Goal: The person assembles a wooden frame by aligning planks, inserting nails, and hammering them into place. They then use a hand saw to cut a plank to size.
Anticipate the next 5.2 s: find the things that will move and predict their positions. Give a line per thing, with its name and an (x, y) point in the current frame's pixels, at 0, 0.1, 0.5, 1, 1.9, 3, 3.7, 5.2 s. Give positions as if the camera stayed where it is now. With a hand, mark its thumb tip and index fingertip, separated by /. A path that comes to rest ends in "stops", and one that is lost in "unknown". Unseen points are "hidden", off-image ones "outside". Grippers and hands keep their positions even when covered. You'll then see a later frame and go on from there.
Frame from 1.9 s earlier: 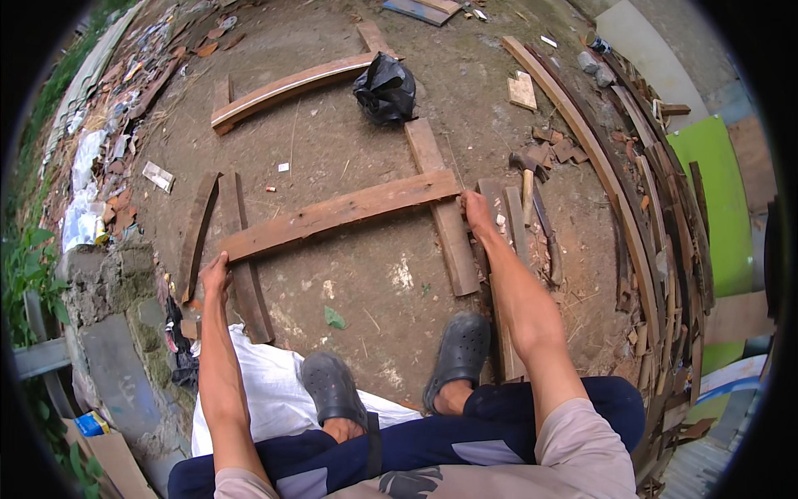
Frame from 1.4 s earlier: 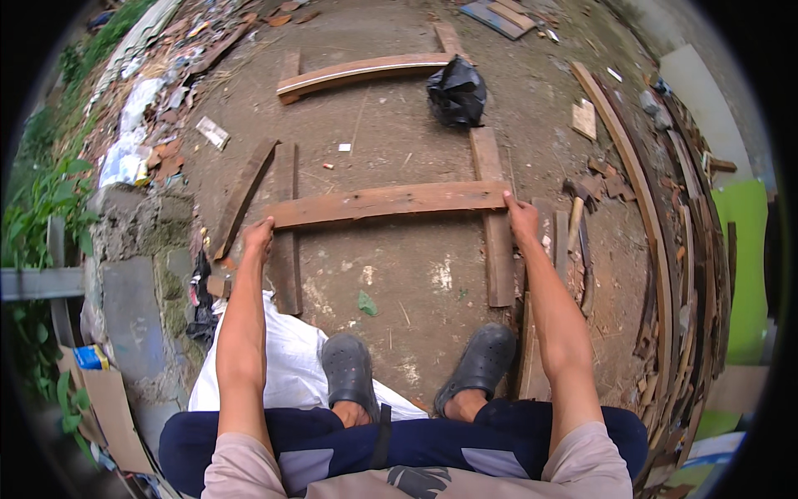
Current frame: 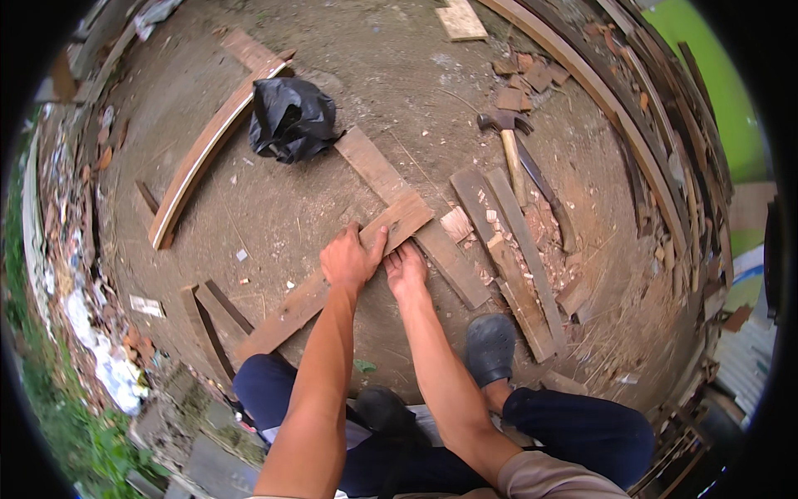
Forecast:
flat reddish-brown wooden plank: (330, 277) (327, 276) (332, 266) (334, 268) (334, 271) (339, 264) (346, 269) (335, 288)
left hand: (384, 230)/(357, 231) (383, 230)/(356, 233) (380, 230)/(353, 237) (383, 232)/(357, 235) (382, 232)/(356, 234) (378, 230)/(352, 233) (391, 237)/(365, 238) (399, 235)/(372, 235)
right hand: (400, 235)/(399, 232) (399, 231)/(395, 228) (397, 226)/(388, 218) (401, 230)/(389, 221) (413, 243)/(401, 236) (392, 232)/(381, 219) (427, 271)/(417, 272) (376, 179)/(375, 181)

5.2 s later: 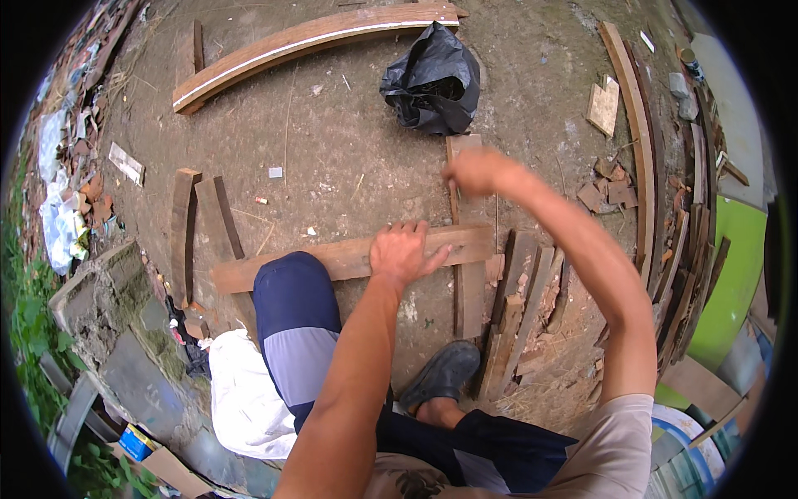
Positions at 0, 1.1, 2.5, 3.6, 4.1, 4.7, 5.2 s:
flat reddish-brown wooden plank: (355, 258) (357, 260) (356, 260) (355, 258) (333, 252) (321, 256) (332, 260)
small metal nail: hidden hidden hidden hidden (442, 201) (344, 248) (281, 281)
left hand: (445, 248)/(417, 230) (450, 251)/(422, 233) (449, 252)/(421, 236) (453, 249)/(426, 229) (438, 220)/(431, 214) (238, 225)/(221, 216) (237, 226)/(228, 216)
right hand: (456, 187)/(452, 185) (455, 224)/(454, 224) (453, 221)/(451, 224) (457, 196)/(453, 197) (447, 204)/(447, 197) (452, 200)/(451, 194) (285, 282)/(285, 278)

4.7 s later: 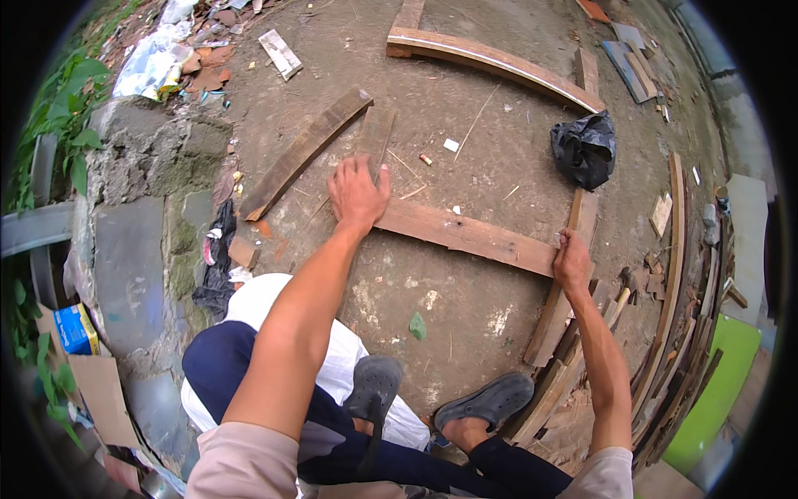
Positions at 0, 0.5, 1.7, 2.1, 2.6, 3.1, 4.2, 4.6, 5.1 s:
flat reddish-brown wooden plank: (459, 232) (477, 236) (483, 236) (484, 236) (482, 235) (482, 235) (499, 259) (475, 242) (476, 197)
small metal nail: (467, 241) (383, 248) hidden hidden hidden (352, 259) hidden hidden hidden
left hand: (386, 167)/(370, 150) (382, 167)/(370, 157) (379, 165)/(367, 156) (379, 165)/(367, 154) (379, 165)/(368, 156) (378, 163)/(364, 153) (533, 248)/(522, 210) (487, 254)/(511, 235) (486, 222)/(492, 175)
right hand: (563, 237)/(563, 232) (389, 249)/(385, 247) (359, 225)/(356, 224) (358, 229)/(353, 227) (362, 227)/(362, 219) (354, 262)/(348, 259) (599, 376)/(593, 367) (591, 404)/(583, 395) (590, 416)/(587, 406)

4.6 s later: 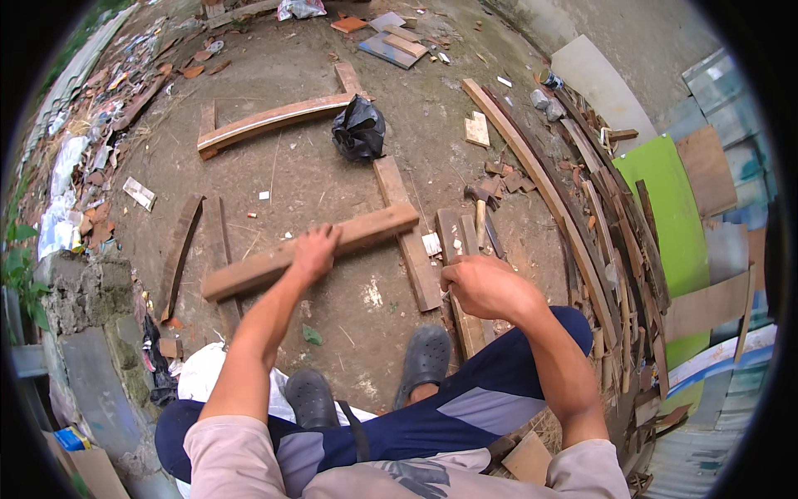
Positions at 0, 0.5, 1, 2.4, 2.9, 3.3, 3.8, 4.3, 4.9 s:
flat reddish-brown wooden plank: (312, 251) (292, 219) (297, 223) (339, 257) (302, 281) (299, 280) (309, 285) (309, 280) (315, 246)
left hand: (329, 254)/(338, 229) (313, 233)/(296, 197) (319, 231)/(310, 200) (346, 278)/(337, 234) (347, 281)/(351, 253) (357, 272)/(359, 256) (384, 285)/(385, 265) (388, 292)/(388, 271) (361, 276)/(368, 237)
right hand: (462, 286)/(452, 287) (470, 296)/(463, 292) (487, 298)/(481, 296) (488, 191)/(504, 179) (462, 221)/(479, 204) (453, 228)/(469, 211) (434, 249)/(448, 227) (417, 298)/(424, 246) (391, 283)/(402, 243)

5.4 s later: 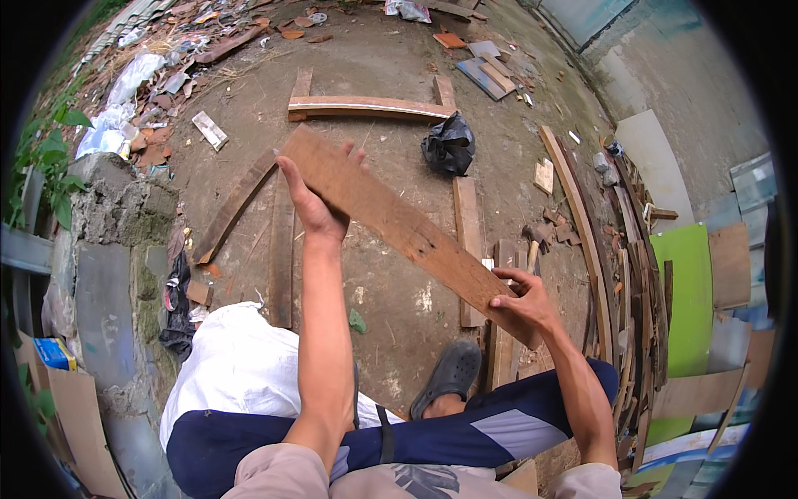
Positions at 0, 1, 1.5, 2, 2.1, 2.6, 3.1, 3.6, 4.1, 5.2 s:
flat reddish-brown wooden plank: (418, 240) (494, 270) (499, 270) (492, 271) (491, 271) (487, 271) stops
small metal nail: hidden (499, 232) (497, 222) (492, 224) (493, 224) (492, 220) (489, 220) (488, 221) (488, 223) (489, 214)
left hand: (274, 164)/(324, 147) (444, 187)/(478, 180) (456, 185)/(488, 182) (443, 189)/(477, 185) (446, 190)/(480, 186) (447, 192)/(474, 186) (443, 187)/(471, 185) (446, 189)/(471, 186) (448, 189)/(473, 187) (440, 187)/(467, 185)
right hand: (491, 302)/(493, 274) (506, 241)/(510, 233) (504, 229)/(510, 223) (499, 230)/(506, 225) (500, 228)/(506, 223) (500, 223)/(505, 220) (497, 222)/(500, 222) (496, 223)/(501, 226) (496, 223)/(501, 224) (496, 217)/(497, 218)

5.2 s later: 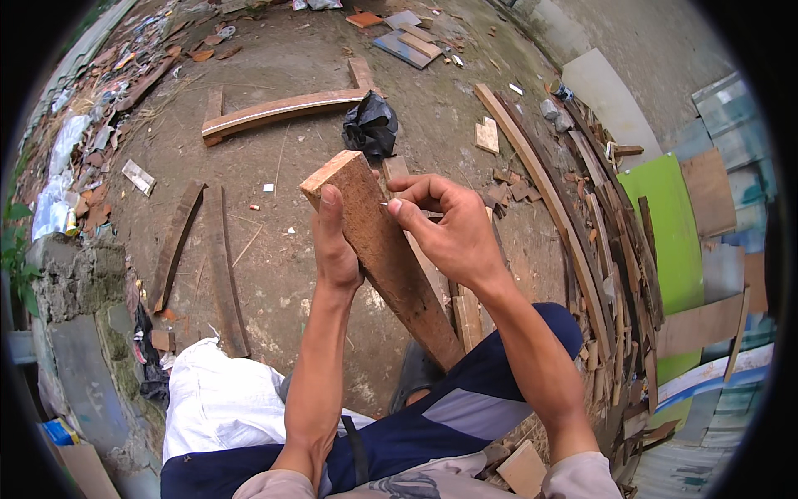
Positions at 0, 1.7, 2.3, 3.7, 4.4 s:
flat reddish-brown wooden plank: (393, 269) (275, 270) (302, 252) (301, 240) (362, 239)
small metal nail: (387, 203) hidden hidden (461, 289) (516, 195)
left hand: (314, 191)/(364, 173) (104, 281)/(140, 232) (266, 280)/(310, 225) (232, 254)/(299, 192) (303, 247)/(333, 212)
right hand: (395, 205)/(401, 205) (414, 246)/(423, 245) (419, 215)/(429, 224) (461, 296)/(461, 277) (531, 194)/(510, 191)

